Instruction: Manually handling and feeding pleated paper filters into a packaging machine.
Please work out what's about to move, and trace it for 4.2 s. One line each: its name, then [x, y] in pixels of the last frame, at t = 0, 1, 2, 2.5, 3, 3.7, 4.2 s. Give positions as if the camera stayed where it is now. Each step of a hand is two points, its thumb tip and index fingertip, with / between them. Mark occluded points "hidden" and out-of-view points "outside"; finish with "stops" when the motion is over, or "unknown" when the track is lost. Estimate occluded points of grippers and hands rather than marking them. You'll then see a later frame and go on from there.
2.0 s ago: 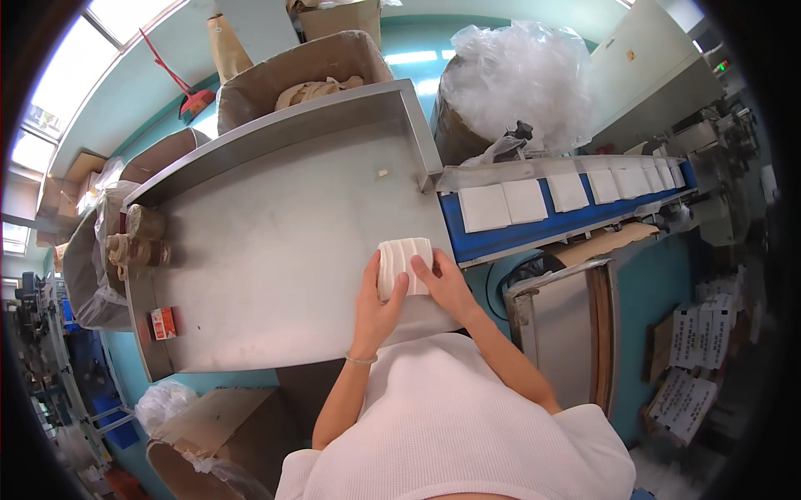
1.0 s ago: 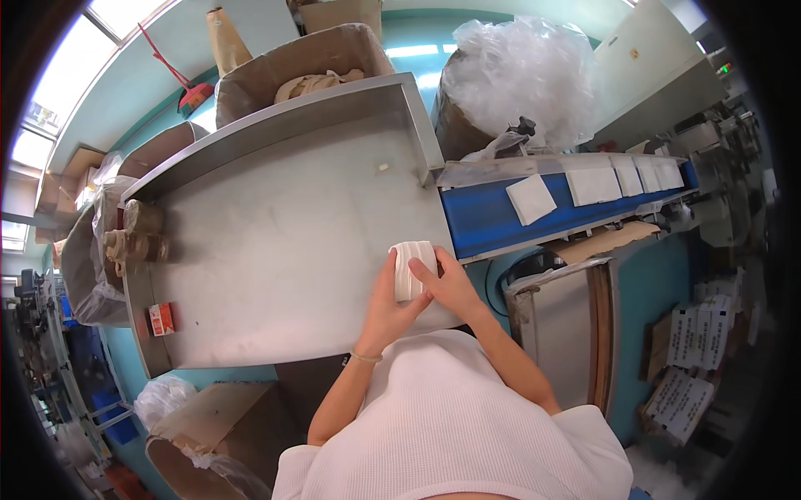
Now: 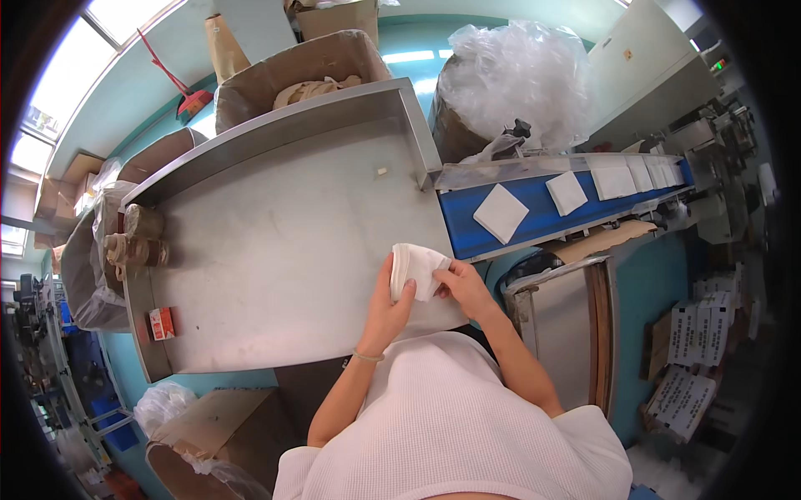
small stack of white folded filters: [405, 270] [488, 203] hidden hidden hidden hidden hidden
white folded paper sheet: hidden hidden hidden hidden hidden [562, 475] [544, 499]
white folded paper filter: [431, 269] [531, 196] hidden hidden hidden hidden hidden
left hand: [413, 281]/[393, 255] [401, 295]/[390, 277] [539, 462]/[562, 455] [540, 469]/[570, 463] [538, 471]/[568, 463] [538, 467]/[569, 456] [563, 476]/[545, 487]
right hand: [438, 267]/[431, 266] [477, 248]/[477, 244] [556, 464]/[570, 467] [542, 483]/[549, 487] [543, 479]/[550, 486] [541, 482]/[548, 487] outside

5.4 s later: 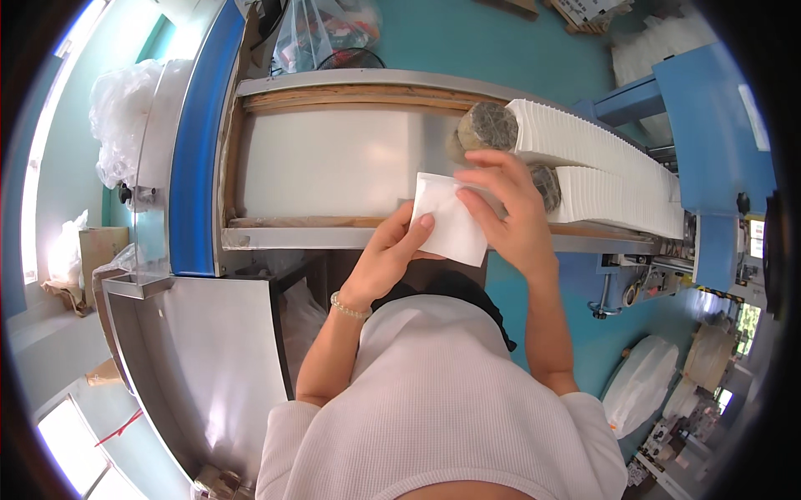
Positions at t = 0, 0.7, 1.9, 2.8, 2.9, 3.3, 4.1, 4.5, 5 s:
white folded paper sheet: [451, 219] [494, 217] hidden hidden hidden hidden hidden hidden hidden
left hand: [427, 213]/[441, 205] [425, 211]/[440, 194] [194, 224]/[181, 212] [581, 362]/[581, 358] [582, 360]/[580, 357] [590, 336]/[586, 332] [605, 309]/[600, 308] [576, 348]/[573, 353] [596, 328]/[589, 326]
right hand: [471, 192]/[468, 178] [564, 195]/[540, 185] [419, 245]/[419, 242] [588, 371]/[588, 369] [587, 373]/[587, 371] [565, 391]/[561, 392] [629, 362]/[629, 366] [648, 325]/[645, 326] [653, 322]/[652, 323]

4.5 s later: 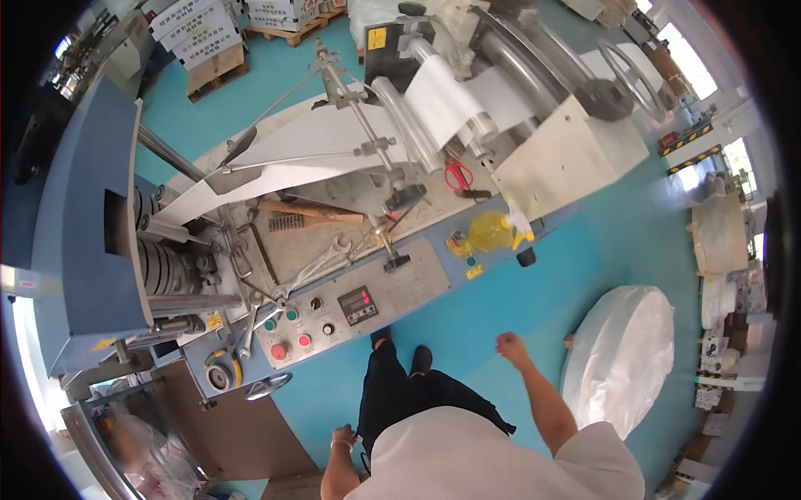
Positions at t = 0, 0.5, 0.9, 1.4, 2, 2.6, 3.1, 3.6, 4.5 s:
black machine adjustment knob: [397, 262] [397, 262] [397, 262] [397, 262] [397, 262] [397, 262] [397, 262] [407, 253] [422, 237]
left hand: [350, 421]/[352, 428] [381, 385]/[376, 383] [453, 292]/[441, 274] [451, 283]/[431, 271] [409, 346]/[396, 356] [327, 328]/[316, 326] [335, 330]/[325, 322] [336, 340]/[316, 328] [412, 438]/[391, 442]
right hand: [495, 341]/[495, 343] [526, 320]/[530, 320] [609, 167]/[621, 159] [607, 155]/[607, 152] [543, 282]/[540, 282] [488, 340]/[486, 340] [540, 330]/[517, 423] [358, 307]/[354, 284] [412, 240]/[421, 228]

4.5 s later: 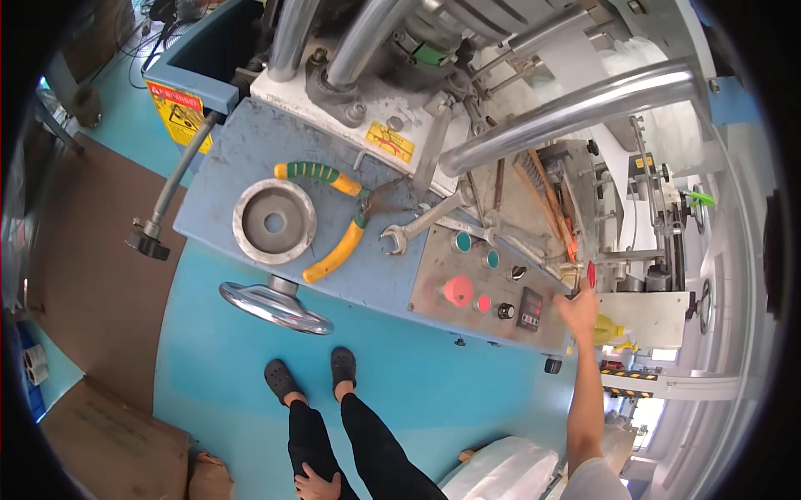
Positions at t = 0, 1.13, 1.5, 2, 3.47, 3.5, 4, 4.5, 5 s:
left hand: [340, 474]/[303, 463] [347, 468]/[312, 458] [351, 469]/[316, 460] stops

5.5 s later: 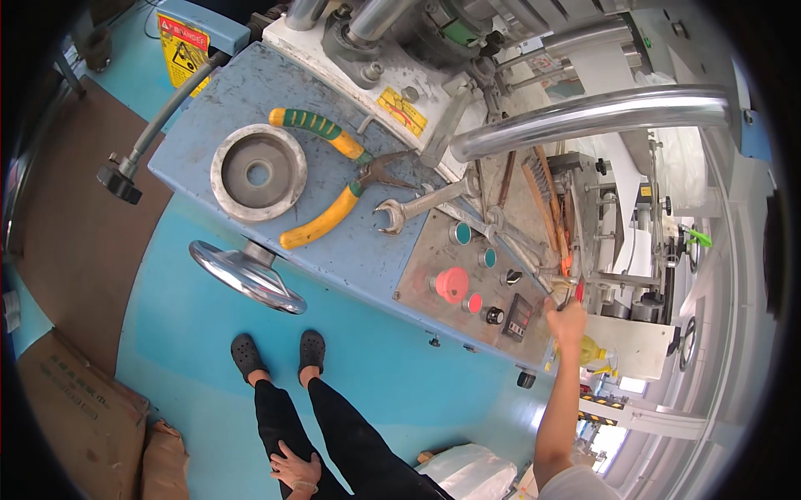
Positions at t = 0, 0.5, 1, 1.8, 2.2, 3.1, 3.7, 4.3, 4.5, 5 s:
left hand: [314, 458]/[275, 444] [316, 458]/[278, 443] [314, 456]/[276, 442] [208, 426]/[203, 411] [110, 367]/[112, 357] unknown
right hand: [552, 299]/[567, 309] [555, 304]/[566, 310] [555, 304]/[557, 309] [269, 434]/[288, 409] [84, 316]/[108, 281] unknown

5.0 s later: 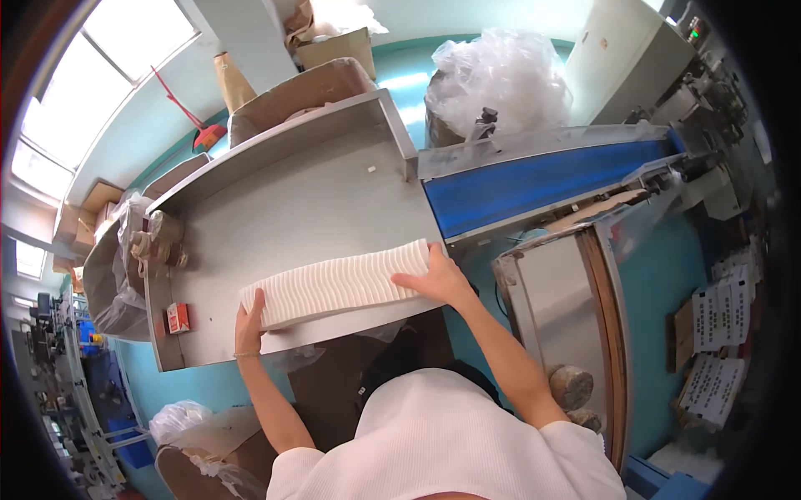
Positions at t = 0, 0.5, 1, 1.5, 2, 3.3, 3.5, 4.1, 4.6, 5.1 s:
long row of white folded filters: [338, 284] [319, 270] [317, 266] [325, 265] [323, 263] [335, 260] [329, 256] [339, 251] stops
white folded paper filter: hidden [419, 219] [580, 101] [580, 101] [580, 101] [580, 101] [580, 101] hidden hidden hidden
white folded paper filter: hidden hidden hidden [409, 217] [534, 117] [534, 117] [534, 117] [534, 117] [534, 117] hidden
white folded paper filter: hidden hidden hidden hidden hidden hidden [427, 236] [490, 172] stops
white folded paper filter: hidden hidden hidden hidden hidden hidden hidden hidden [432, 238] [487, 175]
left hand: [258, 290]/[260, 291] [234, 279]/[205, 282] [238, 281]/[208, 275] [246, 281]/[218, 279] [248, 279]/[218, 280] unknown
right hand: [396, 276]/[430, 251] [425, 237]/[427, 238] [416, 226]/[413, 239] [427, 243]/[423, 241] [413, 233]/[417, 235] [415, 228]/[418, 232] [424, 237]/[419, 239] [431, 240]/[426, 237] stops

